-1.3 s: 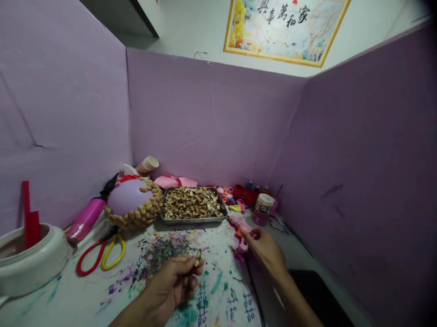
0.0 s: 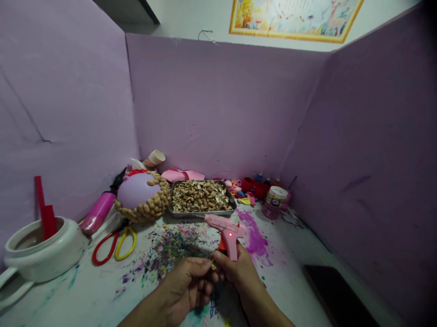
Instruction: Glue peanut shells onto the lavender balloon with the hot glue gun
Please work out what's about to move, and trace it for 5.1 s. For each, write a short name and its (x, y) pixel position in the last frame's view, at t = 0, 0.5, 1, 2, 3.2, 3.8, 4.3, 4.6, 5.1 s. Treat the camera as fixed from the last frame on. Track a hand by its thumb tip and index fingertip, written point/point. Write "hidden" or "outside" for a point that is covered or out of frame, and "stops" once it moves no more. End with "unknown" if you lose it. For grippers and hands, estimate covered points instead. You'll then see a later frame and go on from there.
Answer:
pink hot glue gun: (229, 231) (228, 244) (225, 247) (227, 246) hidden (227, 247) stops
peanut shell: (213, 265) (193, 240) (194, 241) (194, 241) (193, 241) stops
left hand: (214, 264)/(217, 272) (190, 242)/(193, 245) (190, 243)/(192, 245) (190, 244)/(193, 247) (191, 243)/(193, 247) (191, 243)/(191, 245) (193, 241)/(188, 247) (193, 241)/(188, 243) (194, 238)/(188, 242)
right hand: (210, 249)/(219, 249) (228, 264)/(221, 260) (225, 267)/(220, 260) (225, 266)/(222, 264) unknown

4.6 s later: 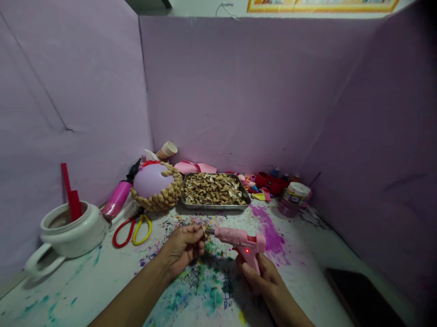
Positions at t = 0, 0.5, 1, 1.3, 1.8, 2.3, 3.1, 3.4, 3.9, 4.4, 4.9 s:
pink hot glue gun: (244, 243) (245, 243) (244, 243) (244, 243) (245, 242) (245, 241) (268, 221) (263, 222) (268, 222) stops
lavender balloon with peanut shells: (156, 186) (156, 186) (156, 186) (156, 186) (156, 186) (156, 186) (156, 186) (156, 186) (150, 186) (148, 186) (202, 225)
peanut shell: (206, 232) (206, 230) (205, 226) (206, 226) (205, 226) (205, 226) (173, 195) (135, 154) (125, 159) (122, 159) (173, 199)
left hand: (206, 233)/(202, 234) (208, 230)/(201, 234) (207, 227)/(202, 228) (206, 227)/(202, 228) (206, 226)/(203, 228) (207, 228)/(204, 230) (177, 197)/(176, 200) (136, 156)/(134, 157) (131, 159)/(129, 160) (128, 160)/(125, 162) (173, 195)/(170, 198)
right hand: (242, 262)/(236, 259) (243, 262)/(237, 258) (242, 263)/(234, 250) (241, 262)/(234, 252) (242, 261)/(236, 252) (243, 261)/(237, 256) (263, 217)/(266, 221) (255, 210)/(259, 208) (163, 193)/(174, 188) (147, 200)/(163, 175) (212, 242)/(229, 204)

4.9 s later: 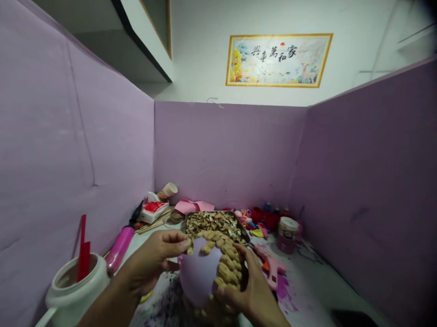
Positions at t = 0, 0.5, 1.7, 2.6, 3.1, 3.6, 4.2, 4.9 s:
lavender balloon with peanut shells: (210, 271) (217, 288) (217, 290) (226, 288) (226, 288) (226, 286) (218, 284) (181, 261)
peanut shell: (190, 246) (207, 273) hidden hidden hidden hidden hidden hidden
left hand: (191, 243)/(187, 245) (200, 274)/(203, 280) (210, 277)/(211, 289) (213, 292)/(226, 262) (214, 296)/(227, 262) (222, 277)/(227, 260) (217, 261)/(208, 259) (182, 235)/(176, 234)
right hand: (221, 289)/(232, 247) (222, 322)/(241, 268) (218, 323)/(242, 272) (242, 292)/(245, 281) (241, 289)/(242, 278) (243, 290)/(240, 277) (230, 307)/(241, 264) (190, 273)/(203, 240)

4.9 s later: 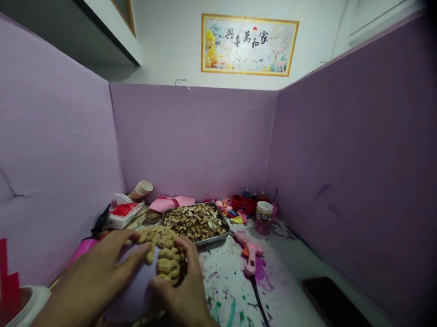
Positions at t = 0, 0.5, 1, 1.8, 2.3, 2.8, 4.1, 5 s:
lavender balloon with peanut shells: (147, 272) (128, 240) (133, 234) stops
peanut shell: hidden hidden hidden hidden hidden hidden (207, 271) (208, 294)
left hand: (145, 243)/(141, 241) (125, 222)/(122, 218) (135, 222)/(132, 215) (137, 220)/(135, 213) (138, 220)/(136, 213) (138, 221)/(136, 213) (181, 245)/(182, 250) (210, 293)/(208, 301)

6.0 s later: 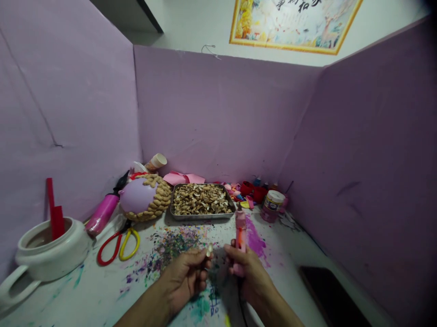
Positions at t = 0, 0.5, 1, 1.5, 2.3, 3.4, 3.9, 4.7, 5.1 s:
pink hot glue gun: (240, 236) (231, 234) (238, 238) (230, 254) (228, 255) (230, 253) (231, 252) (230, 255) (228, 257)
peanut shell: (209, 251) (214, 265) (191, 244) stops
left hand: (208, 251)/(209, 256) (213, 264)/(212, 269) (189, 249)/(188, 250) (187, 247)/(185, 250) (189, 248)/(188, 251) (190, 249)/(187, 253) (189, 249)/(187, 252) (190, 247)/(186, 250) (190, 245)/(187, 250)
right hand: (223, 244)/(227, 250) (212, 255)/(223, 259) (226, 253)/(229, 244) (227, 269)/(221, 263) (224, 270)/(218, 269) (225, 268)/(220, 273) (227, 266)/(222, 256) (226, 268)/(220, 264) (224, 271)/(219, 273)

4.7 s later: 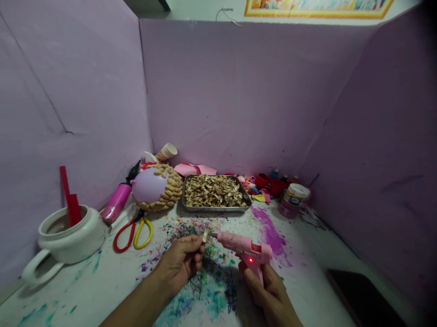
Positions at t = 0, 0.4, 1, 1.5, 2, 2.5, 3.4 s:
pink hot glue gun: (248, 251) (245, 253) (245, 253) (245, 253) (245, 253) (246, 252) (282, 231)
peanut shell: (206, 236) (206, 237) (204, 236) (204, 238) (203, 235) (201, 234) (198, 232)
left hand: (204, 240)/(201, 243) (204, 238)/(202, 243) (206, 241)/(200, 242) (207, 243)/(201, 244) (207, 238)/(199, 240) (206, 237)/(199, 237) (201, 233)/(194, 235)
right hand: (246, 267)/(238, 260) (244, 270)/(236, 269) (243, 270)/(234, 258) (244, 270)/(234, 265) (244, 269)/(237, 267) (244, 268)/(237, 268) (274, 228)/(272, 233)

